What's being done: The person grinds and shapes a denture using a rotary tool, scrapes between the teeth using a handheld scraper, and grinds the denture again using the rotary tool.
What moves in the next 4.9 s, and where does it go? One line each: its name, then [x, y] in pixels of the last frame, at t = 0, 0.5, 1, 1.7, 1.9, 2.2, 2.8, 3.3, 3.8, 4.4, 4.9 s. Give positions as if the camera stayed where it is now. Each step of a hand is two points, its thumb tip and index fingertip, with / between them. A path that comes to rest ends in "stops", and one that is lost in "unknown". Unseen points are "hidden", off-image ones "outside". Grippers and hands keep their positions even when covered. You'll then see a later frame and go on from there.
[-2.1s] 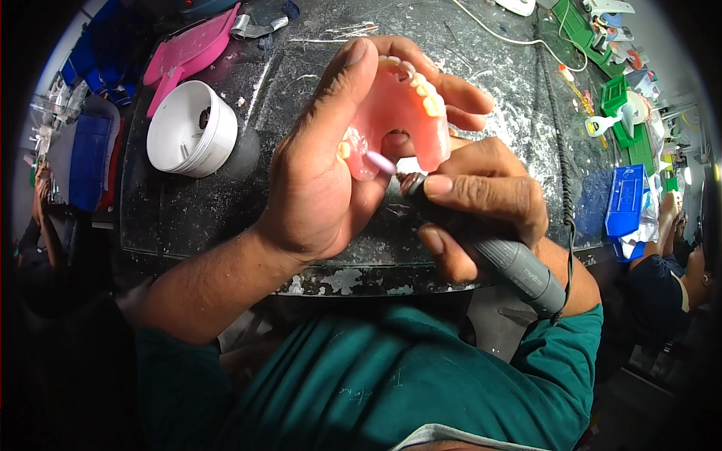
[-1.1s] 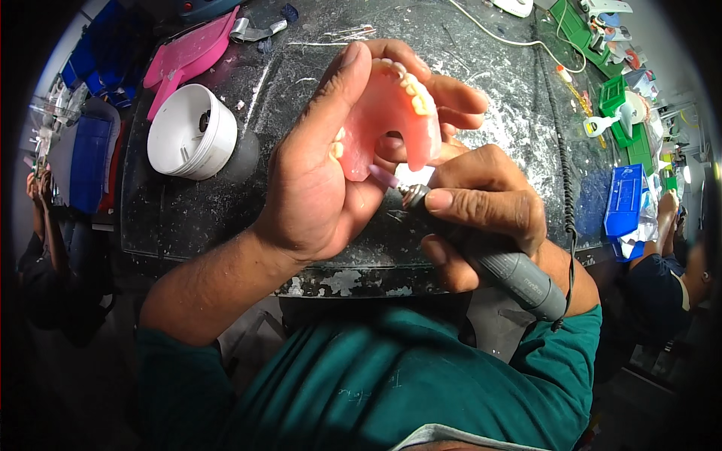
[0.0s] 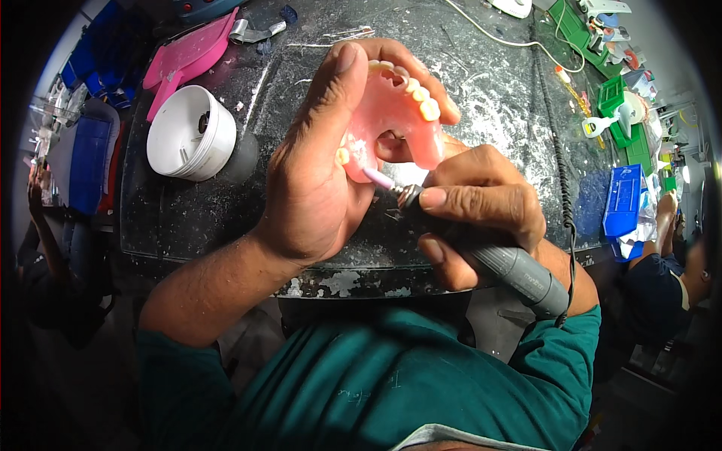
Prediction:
pink denture: [390, 115] [390, 114] [393, 115] [386, 109] [388, 108] [400, 88] [457, 90] [418, 89] [410, 89] [420, 86] [423, 101]
gray rotary tool: [481, 245] [480, 244] [481, 235] [511, 222] [504, 215] [537, 192] [548, 162] [523, 157] [524, 152] [522, 173] [521, 172]
left hand: [338, 43]/[414, 67] [337, 46]/[412, 65] [336, 48]/[414, 66] [295, 96]/[402, 50] [311, 103]/[400, 52] [338, 69]/[414, 49] [409, 47]/[442, 62] [407, 83]/[431, 58] [380, 74]/[411, 58] [394, 110]/[403, 56] [405, 120]/[413, 65]
right hand: [412, 243]/[429, 189] [413, 248]/[430, 196] [414, 215]/[432, 176] [442, 205]/[504, 152] [439, 196]/[489, 141] [484, 159]/[520, 99] [507, 92]/[507, 66] [443, 113]/[466, 71] [448, 103]/[464, 72] [463, 191]/[478, 119] [456, 173]/[484, 107]

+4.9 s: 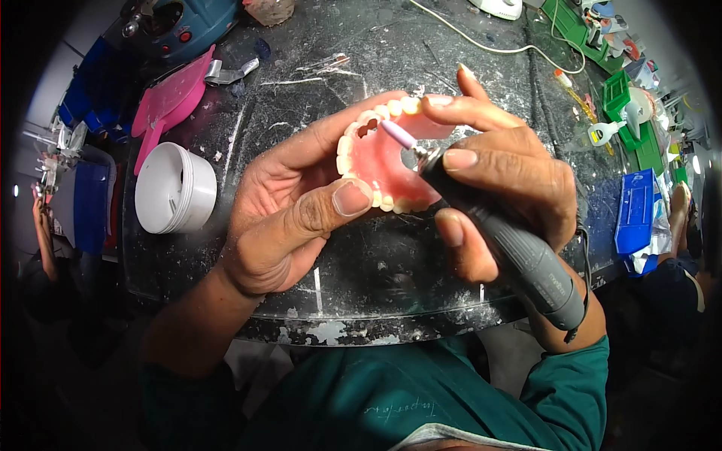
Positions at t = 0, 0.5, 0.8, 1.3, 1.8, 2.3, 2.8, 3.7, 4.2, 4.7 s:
pink denture: [384, 153] [389, 153] [391, 153] [392, 154] [394, 156] [397, 154] [394, 151] [390, 146] [393, 146] [389, 139]
gray rotary tool: [502, 235] [505, 236] [505, 238] [505, 238] [505, 242] [510, 244] [505, 249] [504, 249] [505, 249] [517, 255]
left hand: [357, 185]/[381, 101] [362, 189]/[385, 98] [368, 194]/[387, 98] [378, 201]/[384, 94] unknown
right hand: [426, 236]/[454, 158] [426, 231]/[453, 159] [427, 231]/[454, 160] [424, 232]/[451, 167] [422, 235]/[447, 167] [425, 242]/[455, 172] [422, 246]/[446, 176] [423, 242]/[438, 176] [428, 244]/[435, 183] [435, 250]/[462, 178]

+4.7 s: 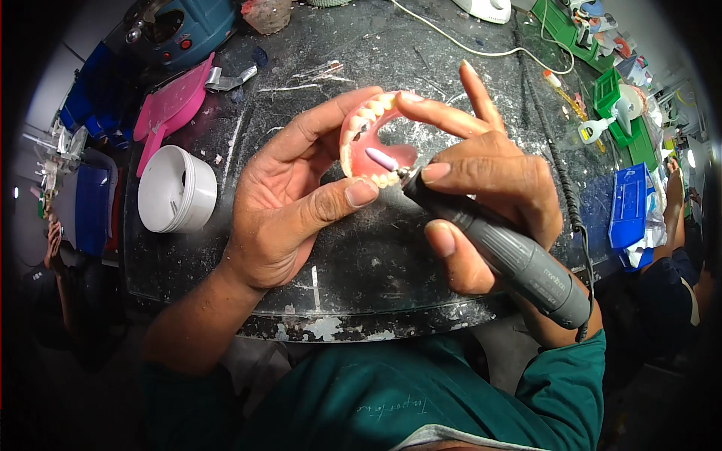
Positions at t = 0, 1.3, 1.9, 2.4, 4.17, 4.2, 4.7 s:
gray rotary tool: [496, 239] [488, 228] [492, 226] [492, 225] [488, 224] [489, 224] [506, 213]
left hand: [375, 193]/[364, 89] [368, 191]/[357, 90] [367, 189]/[359, 90] [367, 192]/[359, 90] [346, 171]/[355, 83] [349, 173]/[355, 81] [327, 148]/[356, 90]
right hand: [419, 238]/[439, 169] [405, 222]/[430, 156] [410, 217]/[432, 150] [412, 219]/[429, 149] [407, 222]/[429, 147] [405, 222]/[428, 147] [424, 214]/[452, 135]

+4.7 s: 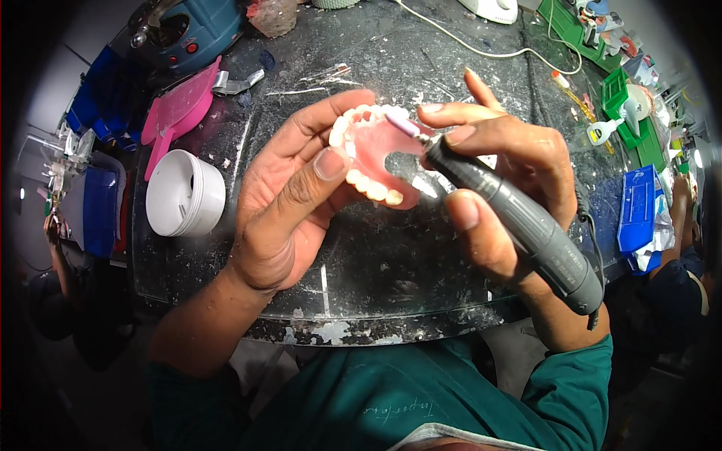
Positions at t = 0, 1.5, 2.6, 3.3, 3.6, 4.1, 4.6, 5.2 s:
pink denture: [375, 149] [352, 88] [368, 101] [382, 110] [378, 109] stops
gray rotary tool: [517, 219] [497, 229] [492, 234] [498, 238] [492, 234] [488, 239] [491, 245] [494, 246]
left hand: [335, 153]/[364, 92] [300, 127]/[336, 89] [317, 140]/[352, 104] [321, 142]/[365, 109] [318, 138]/[365, 110] [314, 136]/[358, 107] [313, 136]/[356, 107] [316, 138]/[362, 110]
right hand: [434, 220]/[462, 139] [431, 232]/[440, 158] [416, 224]/[435, 174] [422, 225]/[439, 174] [426, 226]/[440, 177] [416, 240]/[439, 178] [414, 237]/[427, 188] [419, 229]/[435, 181]

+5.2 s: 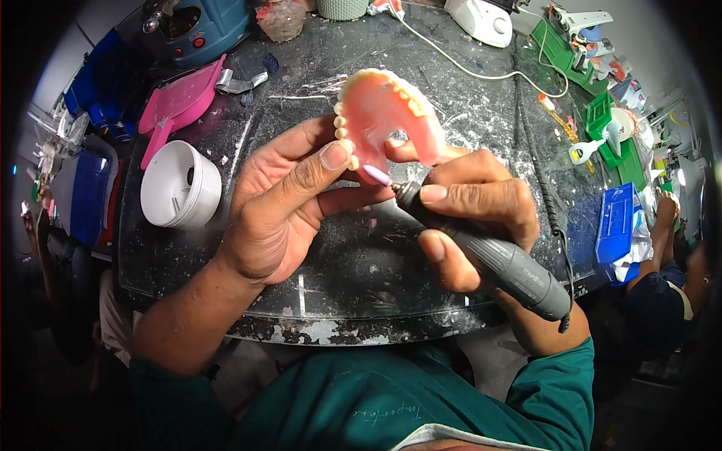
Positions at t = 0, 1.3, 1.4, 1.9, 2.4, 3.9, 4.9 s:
pink denture: [384, 117] [330, 83] [328, 81] [331, 81] [363, 108] [408, 162] [343, 149]
gray rotary tool: [483, 246] [515, 184] [510, 182] [503, 185] [509, 195] [503, 191] [522, 228]
left hand: [327, 140]/[368, 119] [293, 92]/[307, 65] [298, 95]/[306, 65] [305, 102]/[310, 65] [344, 145]/[342, 89] [361, 210]/[376, 147] [344, 170]/[336, 131]
right hand: [414, 230]/[434, 186] [444, 138]/[453, 98] [440, 136]/[450, 98] [426, 137]/[436, 101] [419, 152]/[446, 98] [424, 152]/[426, 107] [457, 213]/[467, 129]

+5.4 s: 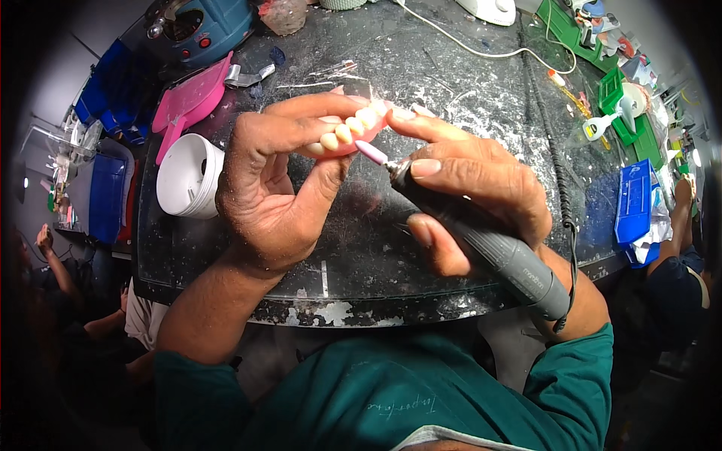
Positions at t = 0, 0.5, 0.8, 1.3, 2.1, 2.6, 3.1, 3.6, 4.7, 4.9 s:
gray rotary tool: [479, 233] [482, 233] [478, 231] [489, 235] [491, 234] [490, 233] [488, 231] [492, 229] stops
right hand: [407, 223]/[425, 165] [409, 218]/[419, 161] [408, 222]/[419, 163] [413, 224]/[429, 162] [417, 225]/[432, 163] [416, 225]/[428, 164] [416, 227]/[430, 160] [420, 220]/[435, 155] [422, 225]/[437, 157] [422, 227]/[436, 159]

